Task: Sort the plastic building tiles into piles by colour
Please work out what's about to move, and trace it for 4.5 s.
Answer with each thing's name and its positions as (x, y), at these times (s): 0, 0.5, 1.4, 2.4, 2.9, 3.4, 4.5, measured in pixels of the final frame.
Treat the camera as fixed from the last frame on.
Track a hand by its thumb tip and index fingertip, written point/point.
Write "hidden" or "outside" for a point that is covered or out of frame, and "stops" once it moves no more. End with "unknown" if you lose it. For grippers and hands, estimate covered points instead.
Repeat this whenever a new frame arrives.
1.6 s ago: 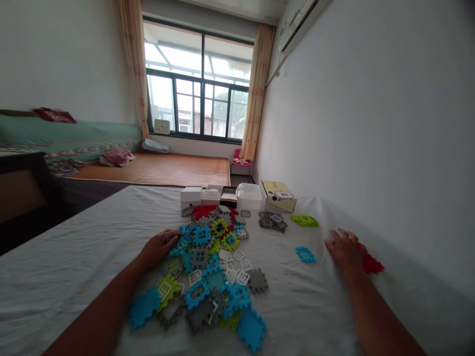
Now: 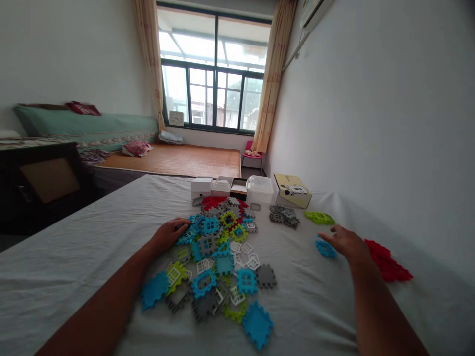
small blue tile: (288, 247) (320, 242) hidden hidden hidden hidden hidden
grey square tile: (266, 276) (266, 276) (283, 260) hidden hidden hidden hidden
teal square tile: (224, 264) (224, 264) (224, 264) (223, 265) (238, 256) (243, 237) (239, 232)
left hand: (189, 226)/(192, 225) (189, 227)/(193, 225) (189, 227)/(192, 225) (188, 227)/(192, 226) (188, 227)/(192, 225) (188, 227)/(192, 225) (225, 242)/(228, 241)
right hand: (316, 233)/(326, 232) (317, 245)/(319, 237) (292, 272)/(279, 256) (230, 280)/(225, 254) (247, 264)/(241, 255) (251, 237)/(249, 247) (248, 237)/(245, 240)

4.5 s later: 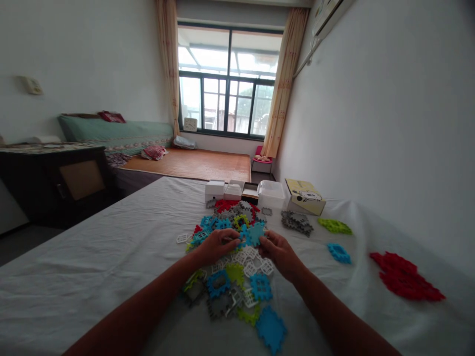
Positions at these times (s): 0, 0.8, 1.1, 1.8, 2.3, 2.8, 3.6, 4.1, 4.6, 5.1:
teal square tile: (253, 234) (273, 246) (284, 236) hidden hidden hidden hidden hidden hidden hidden
blue gear-shaped tile: hidden hidden hidden hidden hidden hidden (270, 238) (339, 250) (341, 252) (343, 255)
left hand: (240, 243)/(242, 243) (214, 229)/(215, 227) (218, 234)/(218, 230) (210, 233)/(209, 224) (205, 230)/(206, 227) (216, 235)/(219, 213) (229, 248)/(240, 233) (210, 229)/(219, 223) (213, 237)/(215, 223) (216, 241)/(214, 234)
right hand: (263, 240)/(260, 243) (273, 253)/(272, 241) (286, 244)/(286, 231) (283, 247)/(279, 239) (277, 251)/(271, 245) (272, 251)/(267, 244) (282, 237)/(281, 232) (342, 242)/(340, 242) (315, 241)/(316, 232) (282, 250)/(277, 242)

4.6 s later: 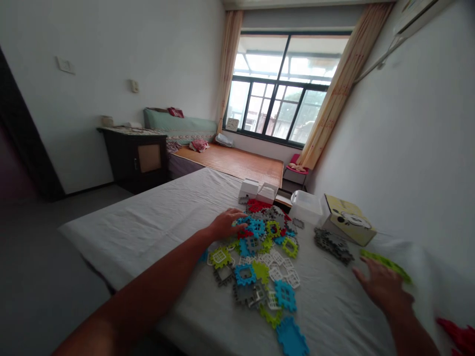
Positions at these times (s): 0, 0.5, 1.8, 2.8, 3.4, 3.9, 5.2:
blue toothed tile: hidden (242, 226) (358, 281) (378, 289) hidden hidden hidden
blue window tile: (257, 227) (257, 227) (262, 229) (284, 254) (364, 284) hidden (376, 287)
blue lattice tile: hidden hidden hidden hidden hidden (249, 226) (283, 255)
left hand: (245, 228)/(249, 217) (247, 234)/(246, 226) (257, 237)/(263, 232) (271, 261)/(284, 253) (253, 226)/(262, 223) (245, 222)/(250, 214) (272, 262)/(279, 256)
right hand: (353, 269)/(356, 260) (312, 264)/(307, 255) (358, 282)/(359, 278) (295, 257)/(289, 247) (371, 276)/(363, 268) (343, 270)/(341, 266) (288, 266)/(283, 258)

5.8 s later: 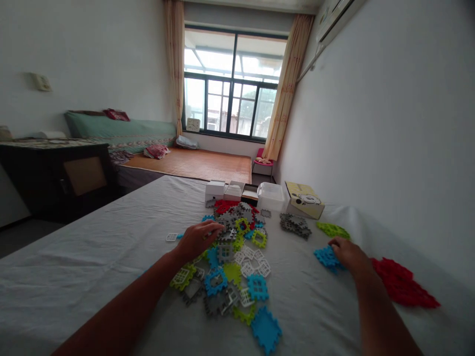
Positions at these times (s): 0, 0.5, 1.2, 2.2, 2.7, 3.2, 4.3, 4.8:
red triangular tile: hidden hidden (197, 238) (245, 258) (376, 241) hidden hidden hidden
solid blue square tile: (212, 256) (212, 256) (212, 256) (212, 256) (212, 256) (212, 256) (232, 252) (324, 245)
left hand: (218, 232)/(223, 229) (212, 232)/(217, 223) (199, 246)/(208, 230) (241, 260)/(251, 260) (218, 234)/(228, 235) (207, 227)/(216, 225) (231, 248)/(235, 244) (231, 250)/(237, 248)

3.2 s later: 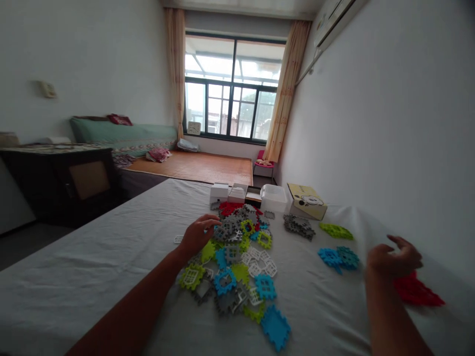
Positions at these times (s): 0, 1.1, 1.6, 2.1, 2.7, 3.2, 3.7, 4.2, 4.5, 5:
solid blue square tile: (221, 257) (242, 251) (328, 245) (353, 268) (350, 270) (347, 273) (347, 273) hidden hidden hidden
blue tile with oval opening: (225, 281) (225, 281) (225, 281) (225, 281) (225, 281) (224, 273) (245, 255) (314, 245) (330, 256) hidden
large solid blue square tile: (275, 326) (275, 326) (275, 326) (275, 326) (275, 326) (275, 326) (275, 326) (275, 326) (275, 326) (275, 312)
left hand: (215, 228)/(223, 226) (239, 248)/(243, 244) (239, 251)/(244, 248) (235, 246)/(241, 246) (233, 266)/(238, 256) (216, 293)/(236, 268) (245, 266)/(254, 245) (241, 259)/(247, 253) (247, 272)/(252, 266) (240, 316)/(262, 285)

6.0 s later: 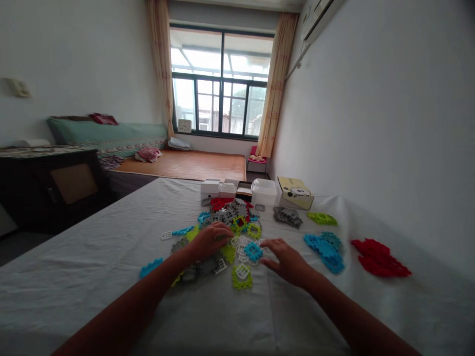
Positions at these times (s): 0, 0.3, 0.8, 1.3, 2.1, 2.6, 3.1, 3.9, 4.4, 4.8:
blue four-pane tile: (253, 252) (259, 250) (313, 241) hidden hidden hidden hidden hidden hidden hidden
white window insert: hidden hidden (263, 244) (263, 244) (271, 235) (272, 234) stops
white window insert: hidden hidden (256, 246) (256, 246) (256, 246) (270, 237) (272, 235) (276, 231) hidden hidden
left hand: (230, 240)/(235, 239) (225, 237)/(230, 237) (198, 216)/(200, 215) (191, 218)/(194, 216) (196, 224)/(200, 222) stops
right hand: (265, 261)/(262, 247) (263, 258)/(259, 241) (313, 245)/(311, 234) (298, 245)/(296, 236) (269, 240)/(267, 238) (271, 237)/(268, 237) (253, 249)/(243, 241) (253, 247)/(244, 239) (265, 234)/(261, 232) (256, 245)/(252, 241)

